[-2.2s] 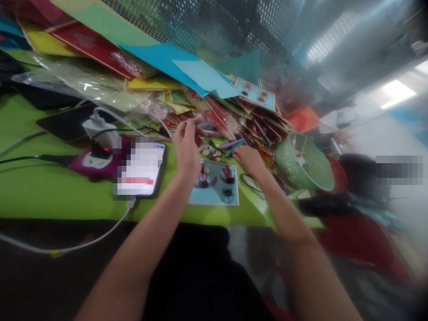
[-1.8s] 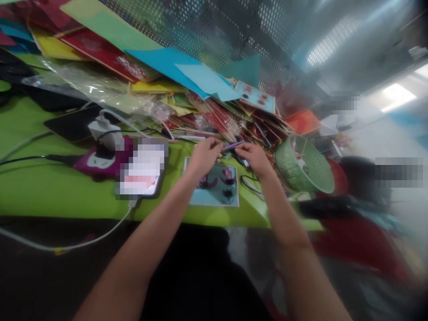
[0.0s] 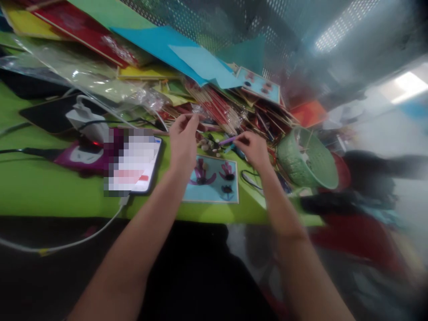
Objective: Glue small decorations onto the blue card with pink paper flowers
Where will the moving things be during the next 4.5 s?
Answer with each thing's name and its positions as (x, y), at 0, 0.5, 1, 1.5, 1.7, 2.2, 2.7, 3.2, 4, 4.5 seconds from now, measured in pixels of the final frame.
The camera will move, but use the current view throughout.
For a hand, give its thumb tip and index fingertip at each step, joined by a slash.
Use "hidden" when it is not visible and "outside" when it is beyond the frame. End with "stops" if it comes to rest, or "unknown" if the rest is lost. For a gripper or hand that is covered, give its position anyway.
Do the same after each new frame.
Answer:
left hand: (199, 112)/(202, 120) (203, 112)/(205, 121) (215, 129)/(219, 133) (253, 181)/(244, 187) (252, 197)/(247, 204) (251, 204)/(251, 207) (253, 198)/(245, 202) (251, 190)/(241, 195) (252, 191)/(242, 195) (254, 195)/(243, 199)
right hand: (235, 142)/(235, 143) (257, 155)/(253, 154) (244, 149)/(243, 148) (209, 129)/(203, 130) (183, 125)/(177, 126) (176, 120)/(174, 121) (233, 155)/(229, 156) (249, 151)/(248, 143) (256, 127)/(249, 127) (250, 124)/(247, 126)

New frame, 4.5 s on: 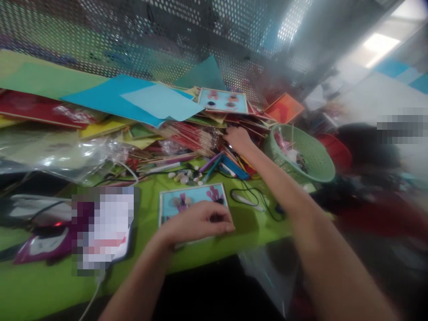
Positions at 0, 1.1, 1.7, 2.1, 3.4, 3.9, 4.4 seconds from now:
left hand: (238, 230)/(231, 234) (212, 178)/(214, 172) (212, 181)/(207, 178) (216, 181)/(214, 175) (217, 183)/(214, 178) stops
right hand: (227, 139)/(226, 141) (213, 181)/(219, 172) (214, 178)/(215, 172) (217, 178)/(221, 185) (220, 180)/(225, 189) stops

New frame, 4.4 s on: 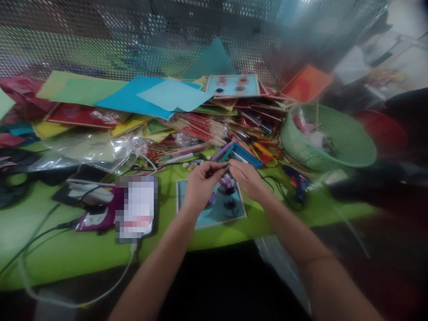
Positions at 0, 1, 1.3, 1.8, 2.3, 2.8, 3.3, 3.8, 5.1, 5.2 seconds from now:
thin metal tool: hidden hidden hidden hidden hidden hidden hidden (234, 161) (239, 170) (240, 170)

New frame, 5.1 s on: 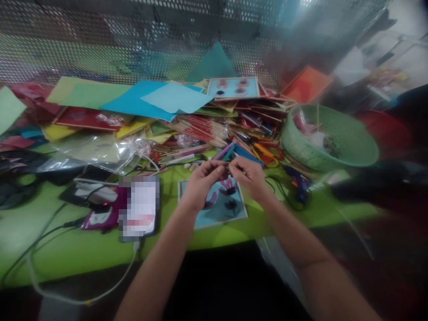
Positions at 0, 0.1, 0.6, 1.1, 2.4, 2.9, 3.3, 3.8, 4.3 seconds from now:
small pale decoration: (227, 166) (227, 166) (226, 165) (225, 164) (224, 162) (208, 158) (199, 154) (191, 151) (195, 152)
thin metal tool: (239, 169) (241, 169) (233, 164) (231, 164) (233, 158) (241, 165) hidden hidden hidden
left hand: (226, 168)/(226, 165) (226, 167)/(226, 164) (225, 165)/(226, 164) (223, 165)/(226, 165) (221, 164)/(220, 162) (207, 157)/(204, 155) (196, 154)/(193, 151) (189, 152)/(184, 147) (194, 155)/(189, 149)
right hand: (232, 169)/(234, 176) (232, 168)/(235, 177) (233, 166)/(236, 174) (233, 164)/(236, 173) (232, 161)/(232, 163) (240, 168)/(240, 168) (309, 222)/(310, 238) (309, 241)/(306, 240) unknown

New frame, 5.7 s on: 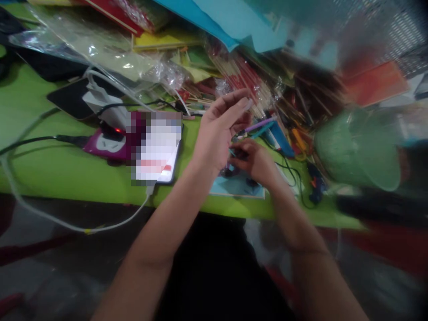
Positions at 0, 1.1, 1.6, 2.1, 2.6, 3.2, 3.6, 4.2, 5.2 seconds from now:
blue hot glue gun: (317, 182) (328, 186) (351, 181) (371, 137) (318, 144) (310, 144) (309, 144) (311, 143) (305, 146)
small pale decoration: (250, 101) (265, 111) (267, 116) (268, 117) (264, 120) (265, 125) stops
left hand: (249, 96)/(245, 91) (265, 113)/(265, 103) (270, 115)/(264, 112) (270, 114)/(263, 114) (272, 113)/(259, 122) (273, 118)/(258, 128) (271, 119)/(258, 129) (270, 120)/(257, 130) (269, 120)/(254, 131)
right hand: (230, 157)/(229, 149) (325, 190)/(337, 187) (351, 189)/(337, 183) (347, 153)/(328, 144) (310, 156)/(294, 155) (305, 157)/(285, 159) (303, 157)/(285, 165) (306, 157)/(286, 166) (299, 158)/(282, 166)

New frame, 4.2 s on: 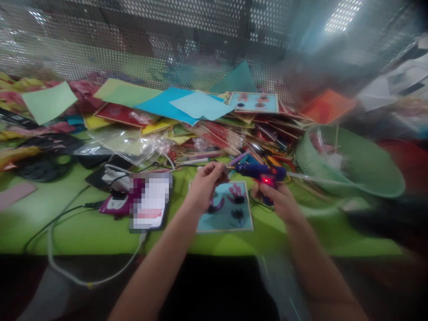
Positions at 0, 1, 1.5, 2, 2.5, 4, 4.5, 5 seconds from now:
blue hot glue gun: (262, 172) (261, 174) (262, 173) (263, 172) (263, 172) (286, 165) (294, 164) (300, 165)
left hand: (224, 163)/(223, 170) (224, 163)/(221, 171) (223, 163)/(223, 168) (224, 164)/(225, 165) (225, 164)/(224, 165) (230, 169)/(227, 169) (239, 186)/(239, 190) (237, 187)/(237, 189)
right hand: (260, 185)/(255, 193) (258, 186)/(254, 194) (259, 184)/(254, 192) (259, 184)/(255, 191) (259, 185)/(255, 192) (285, 177)/(271, 182) (296, 177)/(276, 182) (304, 176)/(280, 182)

